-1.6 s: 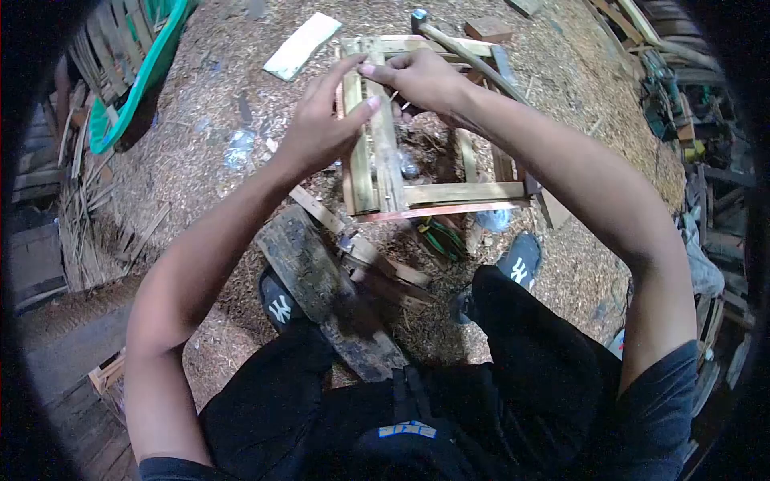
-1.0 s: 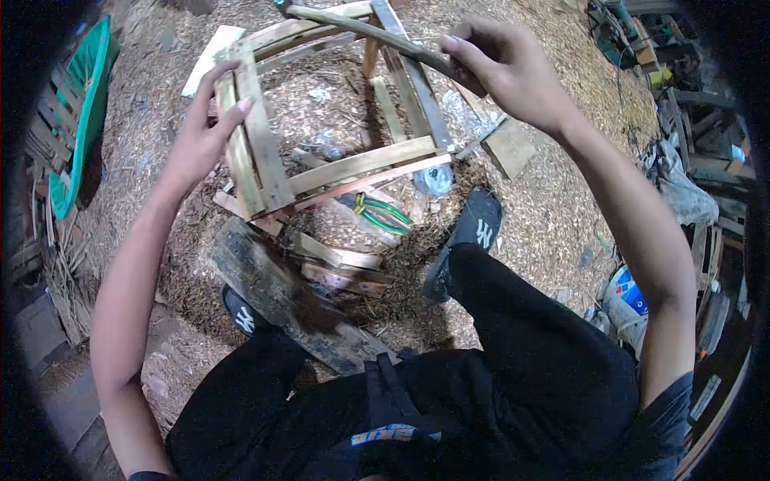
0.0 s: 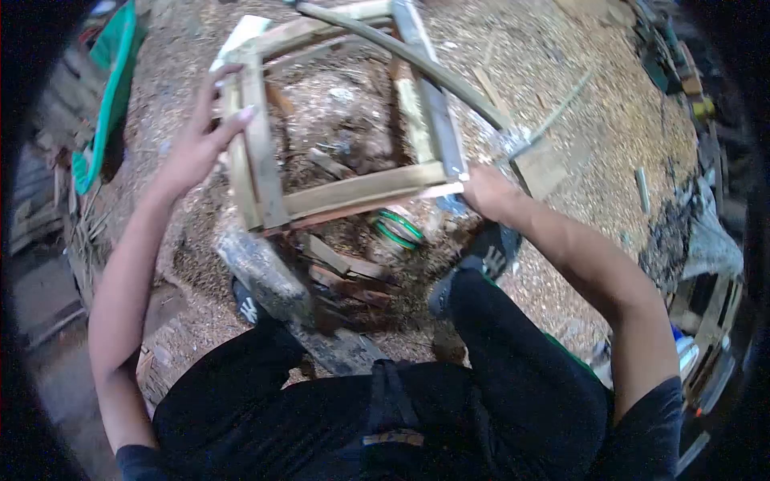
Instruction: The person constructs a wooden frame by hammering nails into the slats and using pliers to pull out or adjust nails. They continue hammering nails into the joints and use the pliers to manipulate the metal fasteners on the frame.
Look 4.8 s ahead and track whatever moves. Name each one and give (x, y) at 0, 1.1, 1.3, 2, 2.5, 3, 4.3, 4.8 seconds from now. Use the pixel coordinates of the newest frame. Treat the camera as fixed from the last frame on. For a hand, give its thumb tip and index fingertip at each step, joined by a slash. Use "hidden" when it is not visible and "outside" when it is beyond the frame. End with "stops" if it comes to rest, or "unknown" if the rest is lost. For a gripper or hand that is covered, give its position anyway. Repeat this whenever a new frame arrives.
right hand: (466, 190)/(460, 187) (245, 0)/(252, 9) (233, 21)/(249, 19) (246, 34)/(259, 26) (244, 31)/(253, 23) (245, 33)/(253, 24) (241, 36)/(244, 26) (238, 44)/(244, 32)

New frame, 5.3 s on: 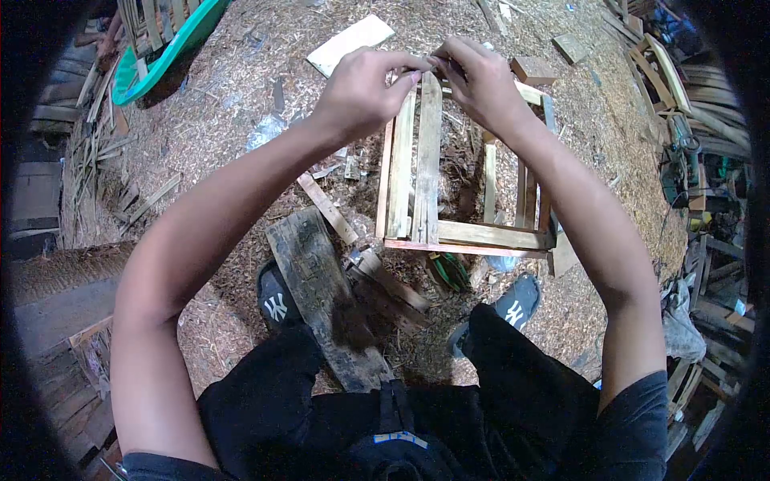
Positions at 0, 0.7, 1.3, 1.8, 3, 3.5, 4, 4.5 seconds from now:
hammer with wooden handle: (519, 119) (519, 119) (519, 119) (517, 100) (509, 88) stops
left hand: (418, 79)/(420, 68) (422, 62)/(424, 50) (426, 63)/(421, 54) (432, 65)/(428, 55) (432, 64)/(428, 56) (433, 64)/(428, 55) (429, 66)/(428, 53) (438, 83)/(431, 51)
right hand: (435, 63)/(443, 55) (441, 66)/(445, 56) (445, 70)/(440, 57) (514, 77)/(514, 68) (517, 107)/(499, 68) stops

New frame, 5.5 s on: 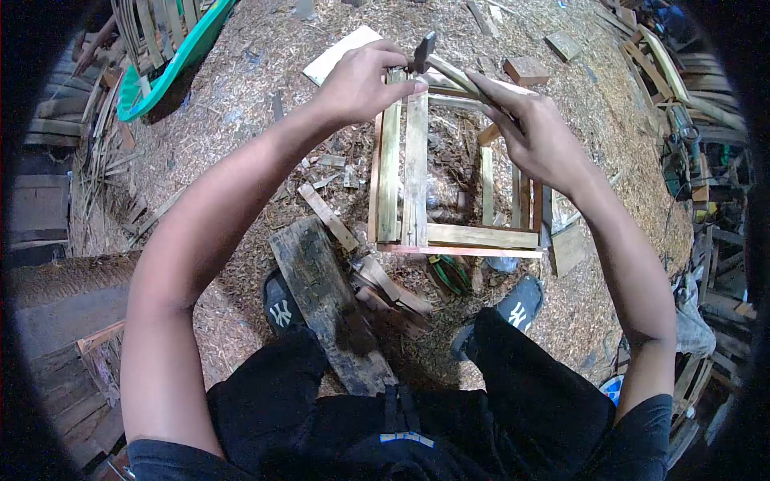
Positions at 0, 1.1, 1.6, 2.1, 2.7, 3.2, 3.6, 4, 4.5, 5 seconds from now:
hammer with wooden handle: (484, 97) (488, 93) (488, 94) (487, 94) (484, 88) (481, 103) (493, 101) (505, 109) (507, 109) (504, 94)
left hand: (421, 87)/(407, 62) (426, 103)/(405, 68) (424, 102)/(405, 67) (423, 105)/(406, 67) (424, 107)/(405, 66) stops
right hand: (494, 107)/(472, 67) (492, 117)/(475, 67) (501, 126)/(474, 66) (494, 126)/(467, 73) (495, 116)/(475, 68) (490, 120)/(472, 75) (487, 105)/(474, 75) (497, 109)/(493, 83) (497, 107)/(494, 81) (496, 104)/(488, 71)

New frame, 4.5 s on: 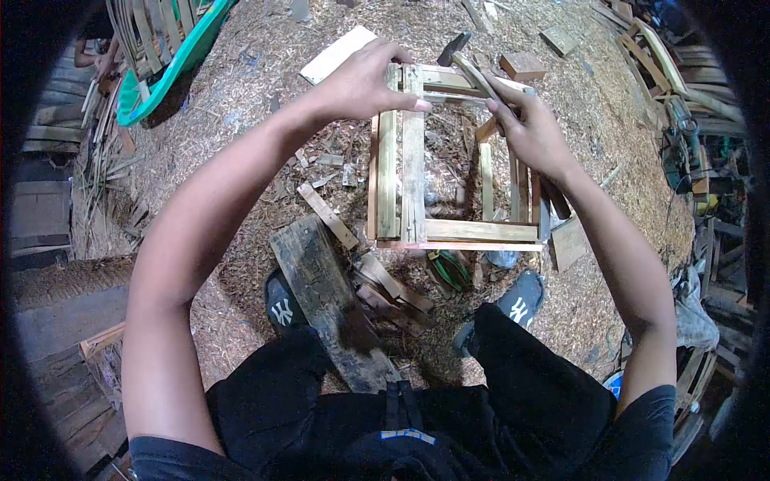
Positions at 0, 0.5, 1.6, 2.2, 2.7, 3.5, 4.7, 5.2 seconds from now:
hammer with wooden handle: (500, 103) (496, 88) (499, 102) (568, 111) (566, 132) (535, 112) (553, 89) (564, 183)
left hand: (422, 109)/(405, 61) (416, 108)/(409, 60) (414, 108)/(409, 60) (357, 121)/(342, 85) (419, 152)/(422, 114) (429, 76)/(415, 52) (430, 78)/(426, 61) (427, 71)/(431, 53)
right hand: (491, 101)/(487, 76) (489, 98)/(480, 66) (490, 101)/(486, 77) (554, 103)/(555, 80) (555, 128)/(558, 109) (513, 109)/(517, 102) (529, 61)/(527, 75) (551, 162)/(551, 178)

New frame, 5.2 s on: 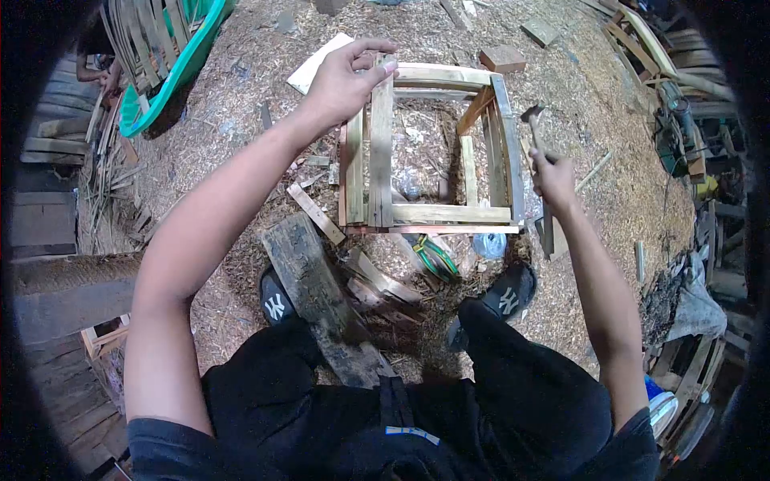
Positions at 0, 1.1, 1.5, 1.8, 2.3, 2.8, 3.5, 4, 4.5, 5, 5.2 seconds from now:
hammer with wooden handle: (543, 166) (523, 233) stops
green and yellow pliers: (433, 254) (433, 254) (428, 253) (436, 254) (448, 218) (424, 76) (416, 73) (450, 61) (315, 195) (312, 260) (311, 266)
left hand: (389, 67)/(393, 50) (388, 59)/(384, 50) (388, 61)/(383, 49) (387, 77)/(383, 46) (389, 82)/(383, 55) (389, 102)/(383, 60) (394, 94)/(390, 70) (392, 92)/(386, 71) (263, 175)/(266, 166) (229, 234)/(231, 225) (229, 237)/(232, 227)
right hand: (530, 147)/(532, 163) (442, 260)/(447, 248) (437, 256)/(436, 233) (442, 255)/(444, 237) (498, 250)/(448, 212) (457, 88)/(415, 75) (403, 69)/(424, 95) (426, 65)/(450, 91) (297, 226)/(340, 237) (289, 268)/(308, 267) (298, 272)/(313, 270)

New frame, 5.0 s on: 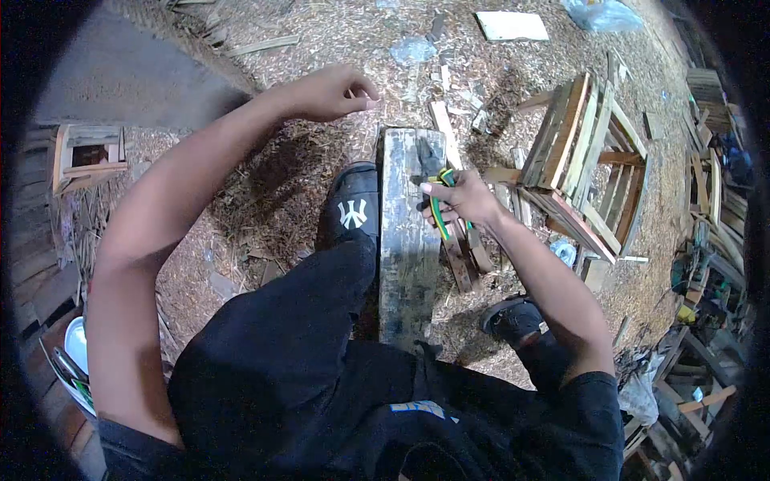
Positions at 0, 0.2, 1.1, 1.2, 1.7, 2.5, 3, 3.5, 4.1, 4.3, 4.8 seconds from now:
green and yellow pliers: (440, 188) (431, 192) (498, 220) stops
left hand: (375, 106)/(373, 98) (368, 109)/(369, 101) (520, 111)/(516, 100) (554, 118)/(549, 101) (594, 128)/(611, 100) (574, 123)/(609, 108) (574, 124)/(611, 112) (587, 130)/(614, 122) (588, 138)/(612, 116) (591, 140)/(614, 120) (588, 134)/(610, 118)
right hand: (423, 183)/(430, 191) (429, 192)/(432, 197) (509, 240)/(511, 222) (520, 267)/(517, 244) (629, 192)/(627, 162) (606, 143)/(617, 120) (607, 144)/(617, 122) (622, 158)/(627, 132) (619, 259)/(622, 250) (576, 267)/(574, 260) (560, 256)/(560, 250)

